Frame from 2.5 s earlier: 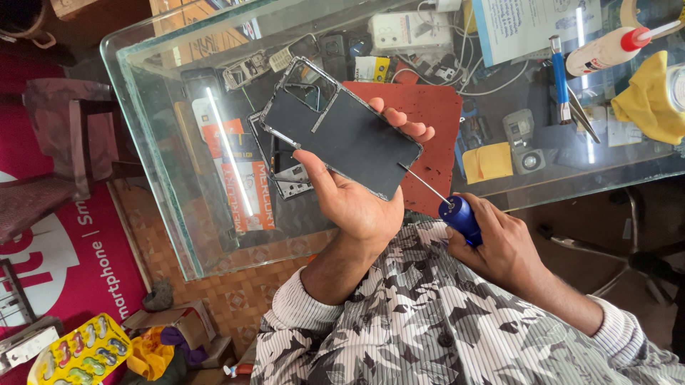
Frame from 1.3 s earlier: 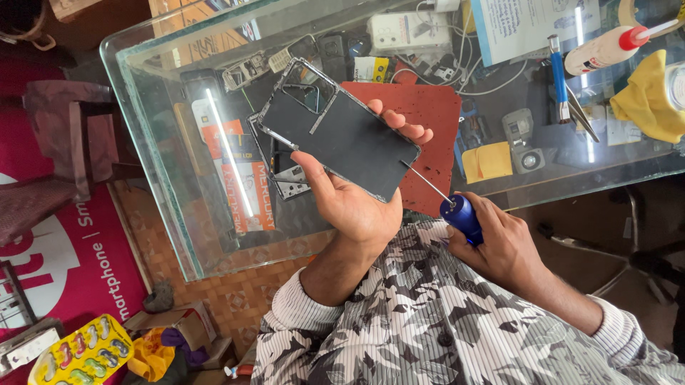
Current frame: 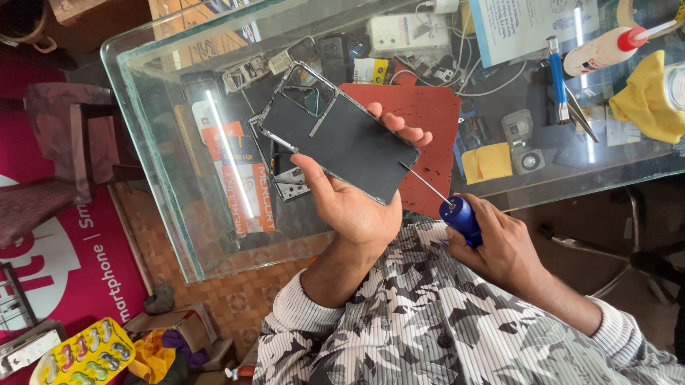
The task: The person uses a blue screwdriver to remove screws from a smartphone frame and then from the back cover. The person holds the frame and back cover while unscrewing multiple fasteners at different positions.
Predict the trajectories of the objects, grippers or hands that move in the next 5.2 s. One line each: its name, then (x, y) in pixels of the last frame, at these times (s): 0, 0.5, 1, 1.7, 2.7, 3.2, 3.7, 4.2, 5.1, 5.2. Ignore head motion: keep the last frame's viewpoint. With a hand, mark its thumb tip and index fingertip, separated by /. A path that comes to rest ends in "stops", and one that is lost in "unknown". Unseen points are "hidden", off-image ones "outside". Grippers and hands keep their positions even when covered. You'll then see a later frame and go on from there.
black smartphone back cover: (339, 133) (338, 132) (338, 132) (337, 134) (350, 110) (365, 92) (370, 96) (370, 98) stops
blue electric screwdriver: (458, 215) (459, 215) (460, 215) (461, 215) (466, 215) (465, 191) (464, 188) stops
left hand: (291, 155)/(378, 119) (290, 156)/(377, 119) (288, 156)/(377, 119) (287, 157)/(376, 119) (357, 127)/(353, 104) (401, 131)/(394, 126) (401, 134)/(399, 132) stops
right hand: (451, 233)/(464, 193) (451, 233)/(464, 194) (452, 231)/(465, 192) (454, 230)/(467, 190) (458, 229)/(465, 187) (459, 205)/(470, 168) (458, 202)/(472, 158) stops

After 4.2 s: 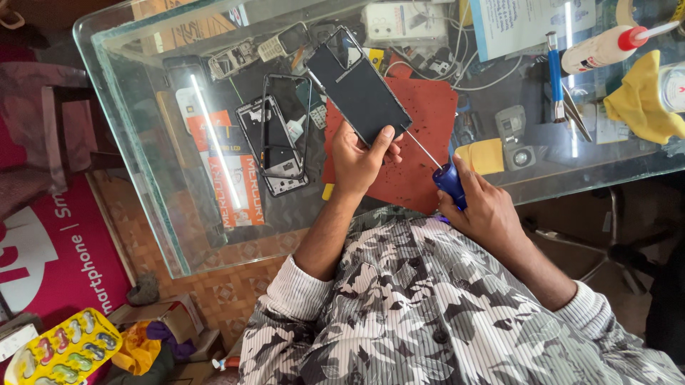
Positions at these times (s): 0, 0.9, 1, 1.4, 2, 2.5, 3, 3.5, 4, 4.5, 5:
black smartphone back cover: (356, 88) (352, 90) (352, 89) (351, 92) (351, 93) (352, 94) (359, 90) (367, 88) stops
left hand: (388, 127)/(383, 120) (385, 129)/(383, 124) (384, 129)/(382, 125) (383, 130)/(379, 126) (382, 132)/(379, 129) (382, 134)/(378, 132) (380, 135)/(377, 132) (375, 131)/(378, 136) (375, 133)/(375, 141) stops
right hand: (443, 196)/(458, 154) (440, 196)/(456, 156) (440, 196)/(456, 156) (440, 196)/(456, 156) (440, 196)/(456, 158) (440, 197)/(456, 158) (443, 199)/(455, 157) (439, 203)/(449, 164) stops

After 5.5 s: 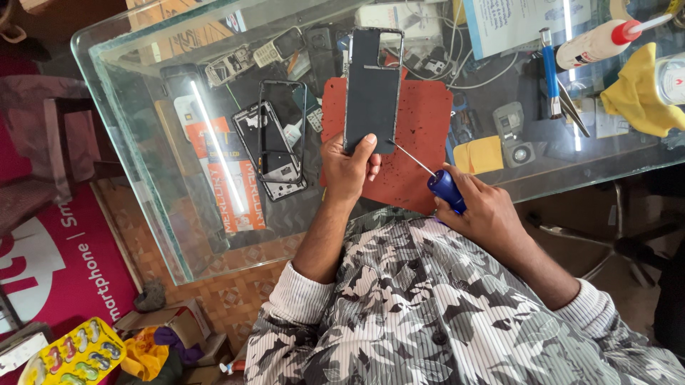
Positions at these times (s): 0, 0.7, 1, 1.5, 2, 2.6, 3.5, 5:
black smartphone back cover: (372, 91) (372, 90) (372, 90) (367, 86) (378, 80) (417, 90) (403, 79) (404, 83)
blue electric screwdriver: (444, 187) (444, 187) (445, 187) (448, 189) (466, 177) (445, 187) stops
left hand: (372, 136)/(371, 148) (372, 135)/(371, 148) (372, 135)/(371, 149) (370, 132)/(368, 142) (371, 126)/(367, 116) (374, 123)/(377, 140) stops
right hand: (438, 203)/(446, 166) (437, 202)/(445, 165) (437, 202)/(445, 163) (442, 205)/(447, 168) (470, 187)/(455, 172) (441, 203)/(446, 166) stops

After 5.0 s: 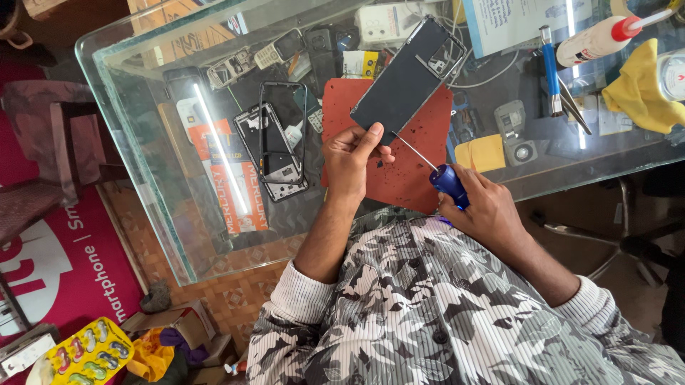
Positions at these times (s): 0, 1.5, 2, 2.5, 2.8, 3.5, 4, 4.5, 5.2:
black smartphone back cover: (408, 82) (392, 97) (397, 93) (395, 93) (389, 93) (383, 94) stops
blue electric screwdriver: (447, 182) (446, 185) (444, 186) (442, 188) (442, 189) (441, 189) stops
left hand: (377, 126)/(379, 142) (372, 135)/(369, 116) (373, 133)/(368, 116) (369, 136)/(363, 118) (365, 136)/(358, 116) (357, 138)/(351, 119) (357, 139)/(352, 120) (357, 140)/(352, 121) (352, 140)/(348, 120)
right hand: (444, 197)/(452, 167) (442, 202)/(448, 168) (441, 202)/(448, 171) (438, 206)/(446, 174) (437, 206)/(445, 174) stops

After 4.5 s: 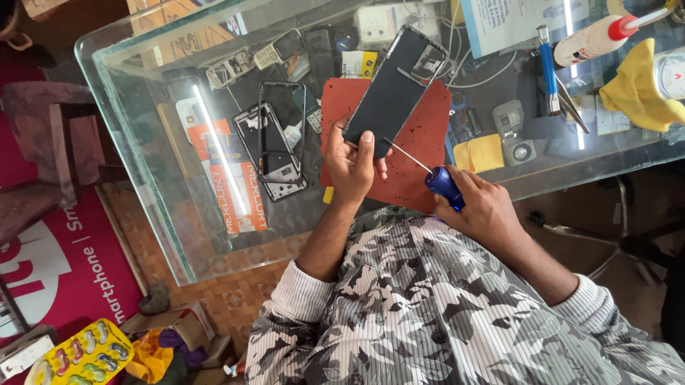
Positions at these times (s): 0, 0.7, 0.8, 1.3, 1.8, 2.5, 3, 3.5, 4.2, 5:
black smartphone back cover: (395, 92) (391, 92) (391, 93) (391, 94) (391, 94) (391, 95) (391, 95) (392, 95) (390, 94) (374, 96)
left hand: (370, 133)/(364, 115) (365, 133)/(360, 114) (365, 134)/(361, 114) (364, 135)/(359, 115) (364, 134)/(359, 114) (363, 136)/(360, 115) (364, 137)/(360, 115) (363, 136)/(360, 116) (361, 130)/(359, 113) (350, 124)/(350, 104)

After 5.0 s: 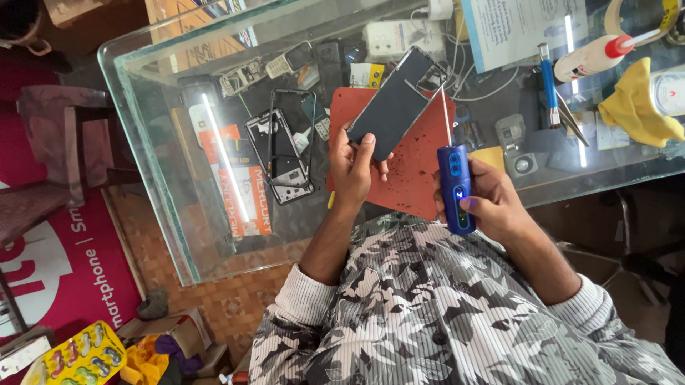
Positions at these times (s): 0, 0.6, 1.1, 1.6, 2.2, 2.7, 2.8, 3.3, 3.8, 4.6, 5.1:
black smartphone back cover: (395, 105) (347, 116) (342, 117) (344, 123) (356, 116) stops
blue electric screwdriver: (455, 174) (419, 201) (415, 206) (419, 205) (419, 223) stops
left hand: (373, 128)/(373, 111) (314, 154)/(317, 131) (309, 154)/(314, 130) (318, 151)/(321, 130) (325, 156)/(321, 128) (325, 154)/(319, 129) stops
right hand: (462, 203)/(443, 167) (421, 239)/(409, 190) (419, 247)/(406, 190) (427, 225)/(410, 192) (413, 237)/(427, 201) stops

